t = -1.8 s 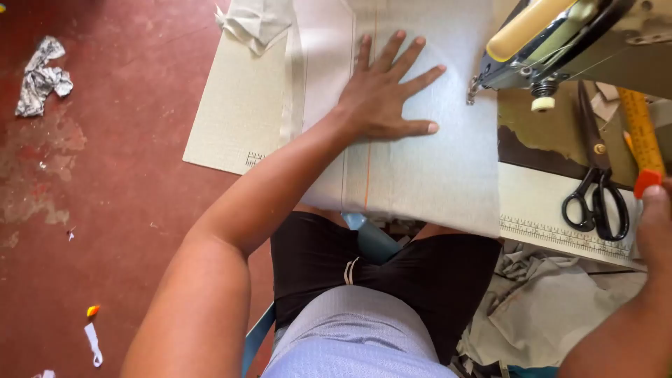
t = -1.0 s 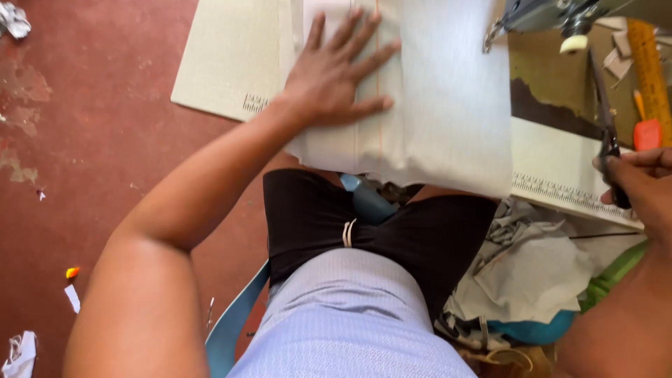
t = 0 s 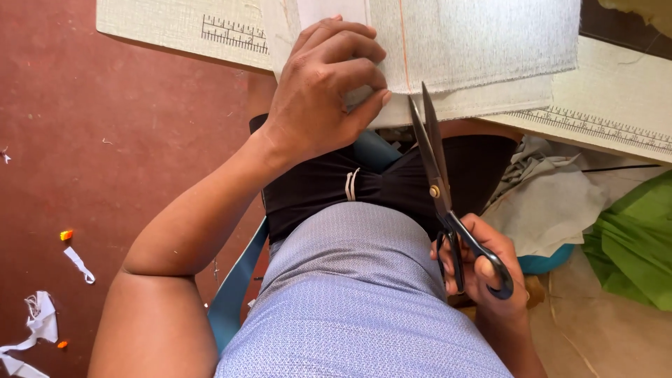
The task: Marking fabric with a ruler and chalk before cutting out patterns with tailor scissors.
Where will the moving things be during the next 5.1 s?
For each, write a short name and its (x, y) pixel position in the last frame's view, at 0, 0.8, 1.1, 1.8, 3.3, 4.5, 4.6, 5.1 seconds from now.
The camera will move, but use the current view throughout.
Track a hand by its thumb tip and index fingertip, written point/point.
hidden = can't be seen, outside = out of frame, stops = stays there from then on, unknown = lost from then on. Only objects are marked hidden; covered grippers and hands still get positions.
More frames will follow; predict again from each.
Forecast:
black tailor scissors: (441, 202) (424, 166) (423, 163) (421, 156) (416, 107) (414, 146) (412, 141) (412, 138)
light grey fabric with white pattern piece: (430, 50) (420, 58) (416, 39) (419, 32) (411, 23) (419, 32) (416, 35) (420, 38)
left hand: (389, 92)/(378, 91) (387, 81)/(369, 87) (388, 74)/(371, 87) (388, 75)/(373, 87) (382, 71)/(375, 83) (395, 47)/outside (395, 49)/outside (395, 48)/outside
right hand: (479, 260)/(449, 246) (422, 231)/(426, 222) (417, 228)/(425, 224) (416, 225)/(420, 219) (417, 169)/(418, 174) (415, 213)/(417, 209) (413, 205)/(416, 203) (409, 205)/(414, 203)

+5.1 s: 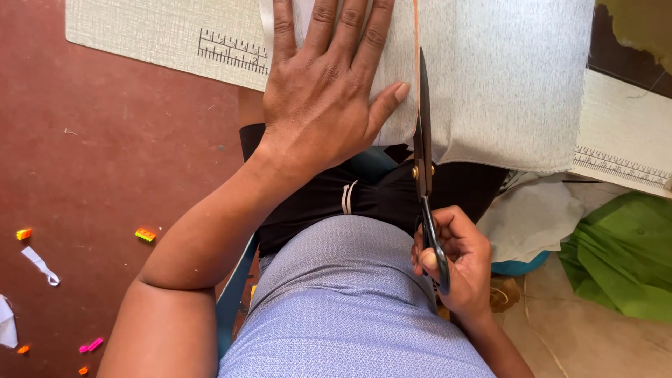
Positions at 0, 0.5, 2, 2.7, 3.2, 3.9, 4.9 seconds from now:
black tailor scissors: (424, 174) (420, 175) (423, 192) (417, 171) (415, 145) (416, 119) (403, 173)
light grey fabric with white pattern piece: (441, 73) (439, 79) (443, 62) (438, 53) (448, 33) (457, 24) (420, 51)
left hand: (413, 81)/outside (412, 85)/outside (415, 164)/(395, 76) (399, 79)/outside (402, 81)/outside (404, 80)/outside (391, 86)/outside
right hand: (424, 252)/(423, 240) (412, 247)/(416, 237) (429, 261)/(432, 256) (407, 248)/(421, 237) (402, 219)/(421, 215) (403, 192)/(423, 193) (399, 250)/(412, 239)

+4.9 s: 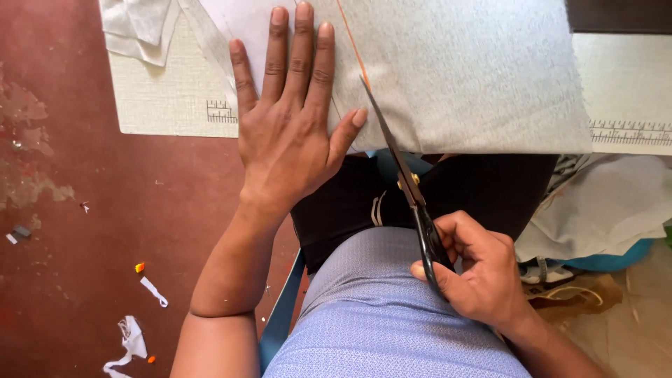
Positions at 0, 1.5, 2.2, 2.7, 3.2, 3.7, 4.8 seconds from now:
black tailor scissors: (410, 187) (386, 126) (400, 189) (384, 157) (385, 153) (371, 126) (391, 110)
light grey fabric with white pattern piece: (394, 71) (382, 43) (339, 63) (329, 72) (321, 61) (321, 29) (353, 26)
left hand: (372, 110)/(329, 26) (372, 107)/(329, 22) (361, 169)/(338, 102) (342, 98)/(283, 10) (343, 97)/(283, 7) (341, 100)/(283, 7) (312, 9)/outside
right hand: (413, 266)/(431, 252) (382, 202)/(413, 199) (407, 263)/(420, 255) (379, 234)/(414, 221) (382, 228)/(406, 222) (365, 202)/(399, 197) (463, 140)/(419, 160)

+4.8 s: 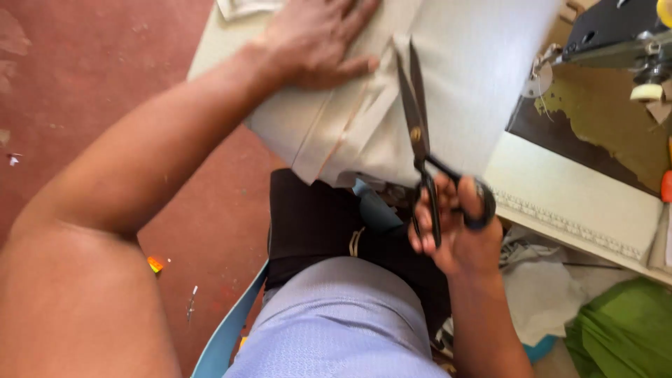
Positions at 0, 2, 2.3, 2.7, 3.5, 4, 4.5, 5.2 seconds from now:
black tailor scissors: (420, 147) (404, 200) (403, 198) (410, 200) (402, 195) (402, 199) (397, 200) (354, 189)
light grey fabric with white pattern piece: (404, 84) (359, 112) (365, 109) (364, 106) (361, 99) (356, 97) (354, 101) (348, 99)
left hand: (384, 61)/outside (329, 150)/(322, 71) (329, 148)/(323, 68) (330, 148)/(326, 66) (325, 148)/(327, 62) (323, 146)/(325, 61) (322, 148)/(321, 61) (320, 137)/(320, 59)
right hand: (466, 183)/(430, 190) (426, 251)/(432, 242) (427, 249)/(430, 240) (434, 258)/(438, 243) (417, 252)/(427, 239) (414, 257)/(424, 241) (407, 259)/(419, 250) (349, 248)/(365, 247)

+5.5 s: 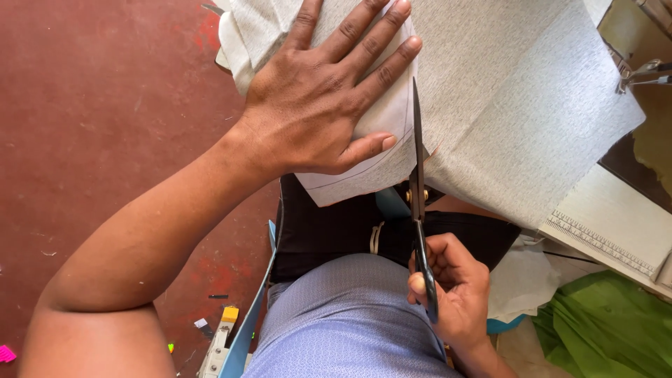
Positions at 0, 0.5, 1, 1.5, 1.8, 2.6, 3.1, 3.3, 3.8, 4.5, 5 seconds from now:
black tailor scissors: (417, 200) (412, 199) (410, 200) (407, 198) (408, 199) (411, 178) (413, 168) (414, 161) (418, 149) (422, 168) (444, 206)
light grey fabric with white pattern piece: (441, 94) (451, 95) (453, 88) (453, 86) (454, 86) (455, 79) (456, 77) (456, 77) (454, 77) (454, 80) (440, 106)
left hand: (398, 141)/(418, 39) (405, 142)/(416, 29) (406, 141)/(415, 23) (406, 142)/(415, 25) (406, 143)/(413, 26) (406, 141)/(414, 24) (407, 142)/(416, 25) (406, 141)/(416, 26) (407, 140)/(416, 23) (409, 164)/(415, 48) (387, 113)/(377, 89)
right hand: (412, 274)/(414, 266) (403, 273)/(402, 267) (400, 273)/(397, 268) (398, 272)/(395, 266) (400, 272)/(396, 268) (397, 246)/(400, 248) (398, 233)/(403, 235) (399, 227)/(404, 231) (408, 216)/(409, 222) (428, 239)/(421, 237) (475, 279)/(461, 258)

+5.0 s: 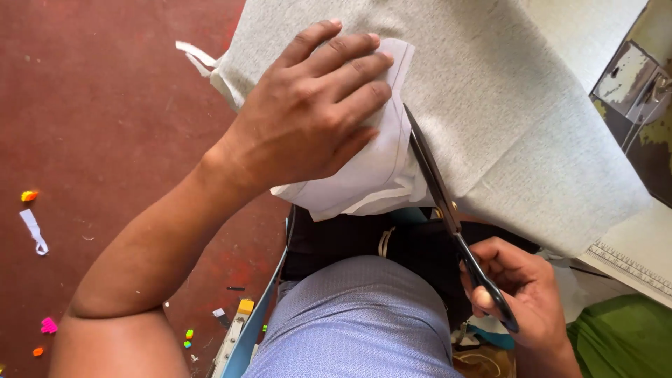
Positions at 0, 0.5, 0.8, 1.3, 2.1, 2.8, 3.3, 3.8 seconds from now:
black tailor scissors: (448, 216) (445, 206) (445, 206) (441, 202) (436, 199) (436, 199) (434, 200) (423, 200)
light grey fabric with white pattern piece: (441, 116) (424, 118) (419, 116) (412, 116) (406, 108) (412, 100) stops
left hand: (386, 122)/(378, 97) (382, 128)/(367, 91) (379, 127)/(366, 87) (378, 129)/(365, 85) (375, 131)/(364, 87) (378, 125)/(368, 86) (379, 128)/(368, 86) (380, 130)/(369, 87)
right hand: (474, 293)/(465, 270) (465, 284)/(462, 260) (466, 284)/(461, 261) (454, 281)/(458, 259) (445, 278)/(450, 260) (443, 275)/(450, 262) (440, 275)/(448, 262) (437, 280)/(432, 265)

